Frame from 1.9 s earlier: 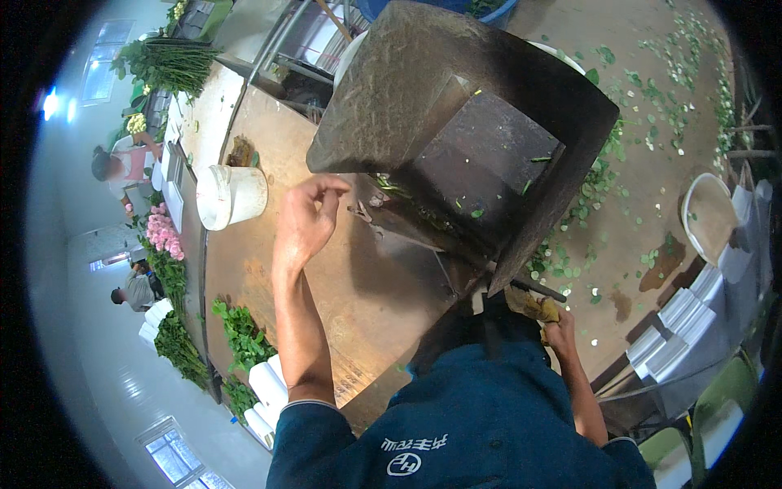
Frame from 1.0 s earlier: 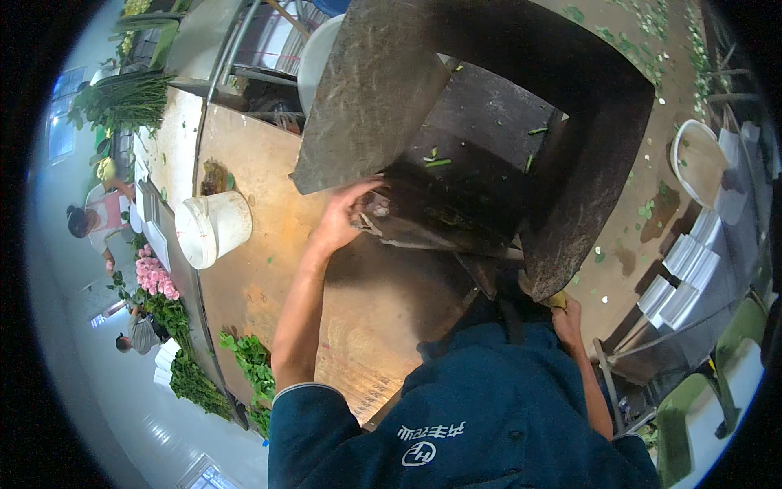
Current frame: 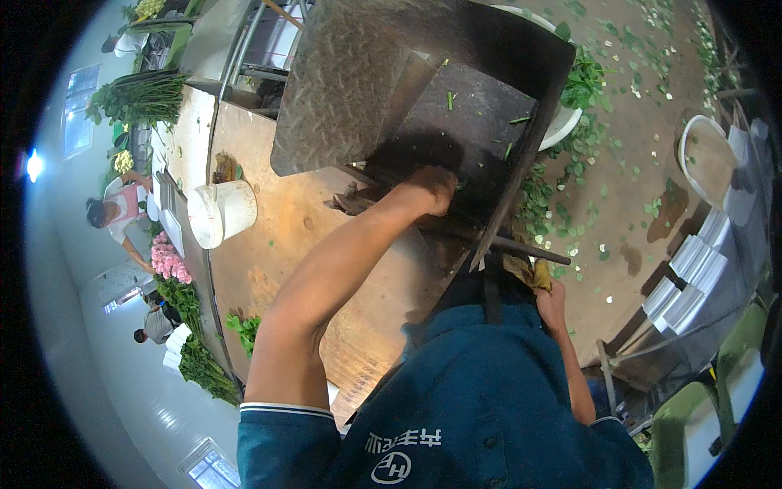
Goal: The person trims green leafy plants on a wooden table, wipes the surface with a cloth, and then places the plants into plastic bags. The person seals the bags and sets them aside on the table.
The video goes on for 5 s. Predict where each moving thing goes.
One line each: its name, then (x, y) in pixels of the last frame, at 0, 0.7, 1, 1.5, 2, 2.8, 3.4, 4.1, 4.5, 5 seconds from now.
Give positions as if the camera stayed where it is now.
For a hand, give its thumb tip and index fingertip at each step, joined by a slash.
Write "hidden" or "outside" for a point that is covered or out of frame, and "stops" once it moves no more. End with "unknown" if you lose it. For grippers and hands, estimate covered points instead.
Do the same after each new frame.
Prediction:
tool with yellow cloth-wrapped handle: (536, 274) (545, 277) (550, 286) (541, 276) (537, 287) (197, 228) (195, 243) (195, 243) hidden hidden
rose bunch in white corrugated paper: (246, 335) (246, 335) (246, 335) (246, 335) (246, 335) (246, 335) (246, 335) (289, 375) (296, 375) (281, 409)
left hand: (439, 207)/(440, 193) (443, 137)/(442, 132) (484, 148)/(484, 149) (478, 136)/(479, 136) (447, 277)/(455, 272) (346, 361)/(349, 357) (354, 381)/(357, 377) (301, 401)/(302, 389) (309, 407)/(311, 389) (301, 440)/(297, 431)
right hand: (538, 286)/(535, 276) (541, 290)/(537, 283) (543, 298)/(540, 290) (540, 290)/(536, 280) (548, 301)/(542, 288) (202, 213)/(196, 208) (305, 315)/(306, 313) (300, 332)/(310, 326) (301, 353)/(309, 345) (290, 392)/(295, 385)

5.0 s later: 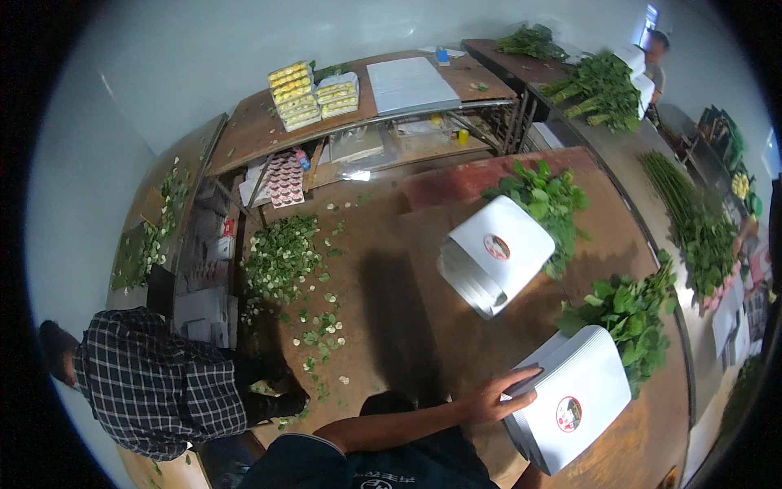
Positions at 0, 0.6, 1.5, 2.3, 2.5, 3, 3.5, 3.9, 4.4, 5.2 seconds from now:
rose bunch in white corrugated paper: (586, 377) (497, 148) (427, 81) (411, 65) (409, 69) (408, 74) (410, 77) (403, 69) stops
left hand: (530, 397)/(538, 372) (347, 171)/(373, 142) (381, 79)/(400, 88) (382, 89)/(396, 90) (381, 96)/(396, 94) (382, 100)/(397, 101) (387, 104)/(396, 110) (390, 106)/(384, 103) (384, 113)/(379, 114) (382, 118)/(379, 120)
right hand: (572, 385)/(564, 381) (511, 238)/(510, 244) (461, 81)/(473, 85) (409, 49)/(417, 52) (402, 54)/(411, 58) (401, 61)/(411, 66) (401, 64)/(411, 68) (403, 56)/(407, 55) (404, 67)/(404, 66) (405, 68)/(403, 67)

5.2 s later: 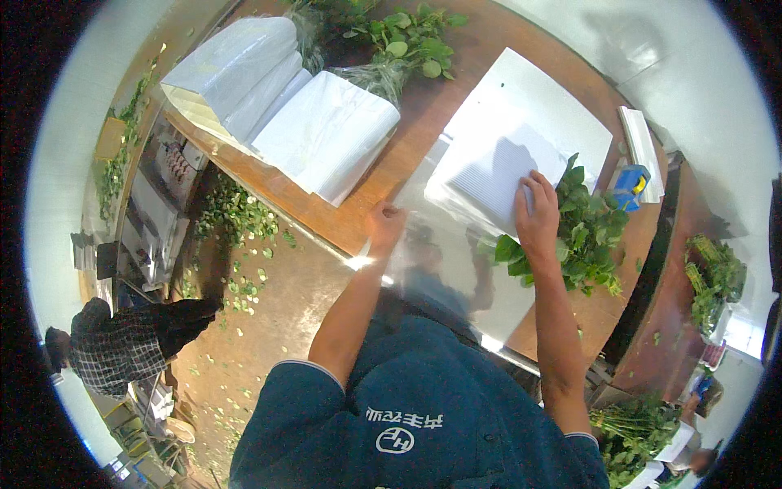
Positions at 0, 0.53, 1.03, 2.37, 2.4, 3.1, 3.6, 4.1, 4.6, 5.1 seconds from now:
rose bunch in white corrugated paper: (525, 198) (527, 200) (531, 195) (541, 190) (542, 191) (543, 187) (541, 191) (535, 181) (532, 187) (526, 185)
clear plastic wrapping sheet: (477, 226) (463, 228) (483, 220) (510, 178) (512, 179) (530, 168) (528, 171) (519, 161) (522, 152) (522, 152)
left hand: (404, 210)/(395, 212) (395, 239)/(399, 249) (414, 183)/(423, 187) (502, 224)/(506, 189) (502, 227)/(507, 191) (493, 215)/(502, 191) (494, 214)/(506, 191) (512, 214)/(517, 191) (479, 246)/(481, 233) (409, 188)/(409, 191)
right hand: (522, 193)/(526, 181) (522, 194)/(526, 180) (470, 273)/(482, 258) (559, 209)/(558, 218) (556, 209)/(555, 218) (630, 192)/(627, 199) (616, 230)/(613, 236) (523, 161)/(527, 162) (549, 168)/(562, 179) (539, 158)/(553, 148)

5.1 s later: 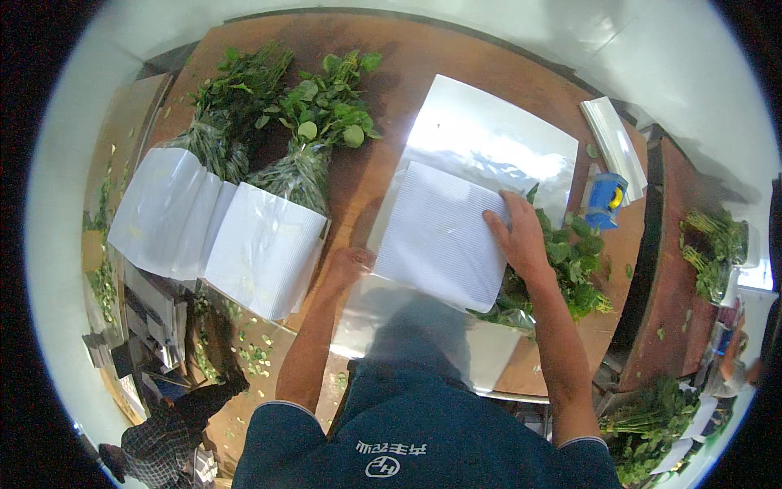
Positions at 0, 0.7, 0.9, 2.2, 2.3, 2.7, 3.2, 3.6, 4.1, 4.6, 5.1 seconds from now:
rose bunch in white corrugated paper: (479, 247) (482, 248) (484, 248) (496, 261) (497, 262) (494, 261) (496, 260) (492, 255) (490, 256) (494, 261) (492, 265)
clear plastic wrapping sheet: (470, 202) (486, 176) (495, 165) (489, 262) (492, 263) (494, 257) (494, 257) (517, 251) (516, 252) (500, 261) (494, 269)
left hand: (368, 259)/(369, 262) (456, 121)/(456, 121) (467, 104)/(467, 103) (440, 260)/(452, 247) (436, 259)/(451, 248) (441, 262)/(448, 252) (434, 265)/(441, 256) (430, 266)/(440, 257) (427, 265)/(437, 256) (440, 276)/(450, 252) (445, 276)/(461, 256)
right hand: (489, 214)/(505, 193) (484, 222)/(501, 199) (484, 223)/(501, 199) (459, 279)/(459, 268) (456, 281)/(455, 272) (459, 292)/(483, 264) (555, 316)/(547, 321) (608, 207)/(612, 206) (593, 245)/(590, 248) (491, 266)/(479, 274) (463, 274)/(461, 279)

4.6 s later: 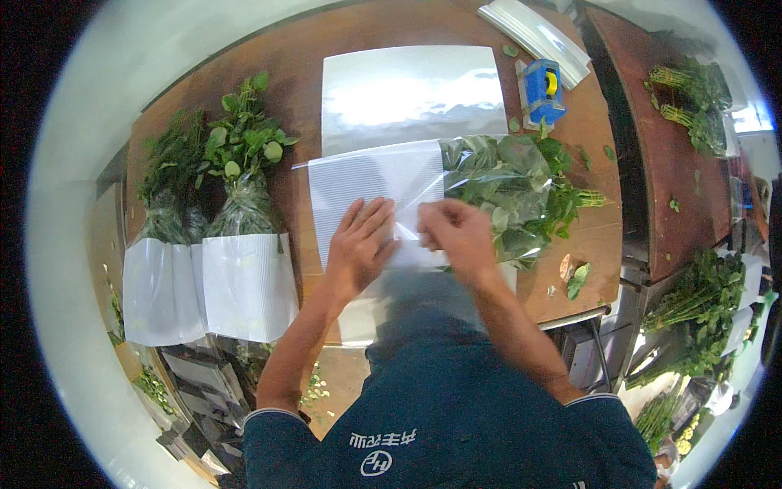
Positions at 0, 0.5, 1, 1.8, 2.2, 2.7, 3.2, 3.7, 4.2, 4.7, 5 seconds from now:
left hand: (394, 240)/(391, 213) (399, 237)/(407, 211) (394, 249)/(400, 216) (353, 259)/(347, 237) (354, 251)/(352, 230) (347, 272)/(341, 241) (361, 265)/(352, 214) (364, 264)/(355, 213) (356, 267)/(352, 214) (470, 287)/(481, 256) (500, 256)/(505, 244)
right hand: (425, 210)/(421, 222) (417, 228)/(420, 233) (423, 265)/(436, 269) (561, 134)/(556, 144) (571, 136)/(569, 140) (345, 223)/(349, 230) (352, 242)/(364, 236) (360, 248)/(375, 250) (381, 275)/(386, 265) (559, 213)/(563, 193) (528, 202)/(526, 189)

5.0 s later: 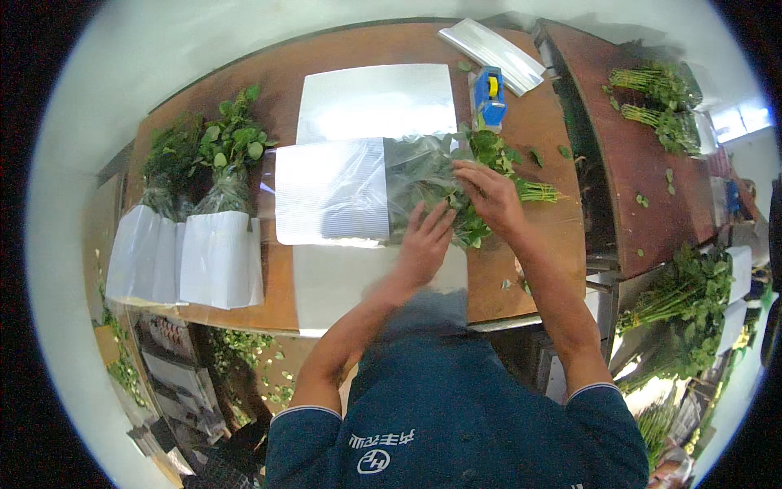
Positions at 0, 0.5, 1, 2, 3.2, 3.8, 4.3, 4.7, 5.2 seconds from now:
clear plastic wrapping sheet: (369, 191) (368, 193) (362, 195) (361, 201) (361, 204) (360, 201) (353, 203) (350, 200) (352, 190)
left hand: (445, 241)/(448, 230) (437, 214)/(434, 203) (438, 222)/(438, 214) (430, 209)/(433, 194) (434, 210)/(434, 206) (431, 204)/(439, 185) (428, 207)/(437, 187) (432, 225)/(438, 181) (450, 201)/(445, 159)
right hand: (463, 183)/(459, 170) (445, 204)/(448, 203) (440, 145)/(448, 133) (443, 219)/(435, 205) (478, 142)/(478, 149) (438, 192)/(438, 205) (433, 216)/(432, 232) (467, 201)/(461, 215) (498, 116)/(508, 113)

